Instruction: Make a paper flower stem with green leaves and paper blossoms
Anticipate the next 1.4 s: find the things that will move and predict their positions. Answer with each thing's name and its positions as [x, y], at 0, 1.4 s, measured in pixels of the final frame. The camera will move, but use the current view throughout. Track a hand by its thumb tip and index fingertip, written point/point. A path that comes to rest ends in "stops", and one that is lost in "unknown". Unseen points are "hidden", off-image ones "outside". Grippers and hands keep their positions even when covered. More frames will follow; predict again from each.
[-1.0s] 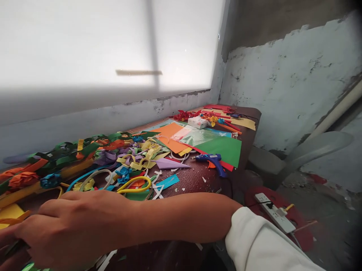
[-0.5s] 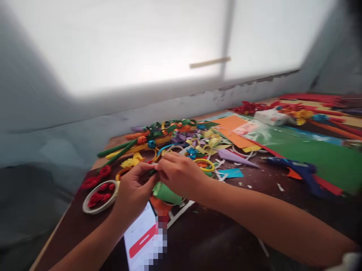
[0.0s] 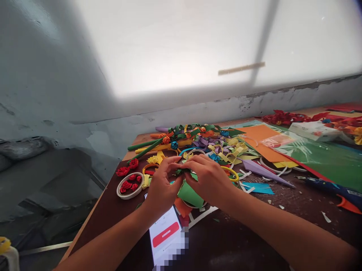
left hand: [185, 175]/[182, 160] [187, 185]/[190, 164]
right hand: [186, 170]/[179, 168] [191, 185]/[184, 169]

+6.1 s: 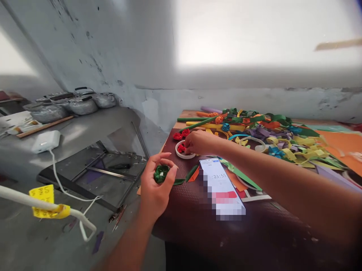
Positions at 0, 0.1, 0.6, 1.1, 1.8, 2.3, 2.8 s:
green paper stem with leafy cup: [161, 174] [166, 176] [169, 187] [170, 180] [172, 183] stops
small red paper blossom: hidden hidden [186, 146] [181, 165] [172, 182] [174, 181] [176, 183]
left hand: [176, 166]/[170, 156] [180, 170]/[174, 160] [188, 182]/[183, 183] [186, 182]/[167, 152] [187, 185]/[163, 152] [186, 185]/[163, 151] [188, 183]/[165, 151]

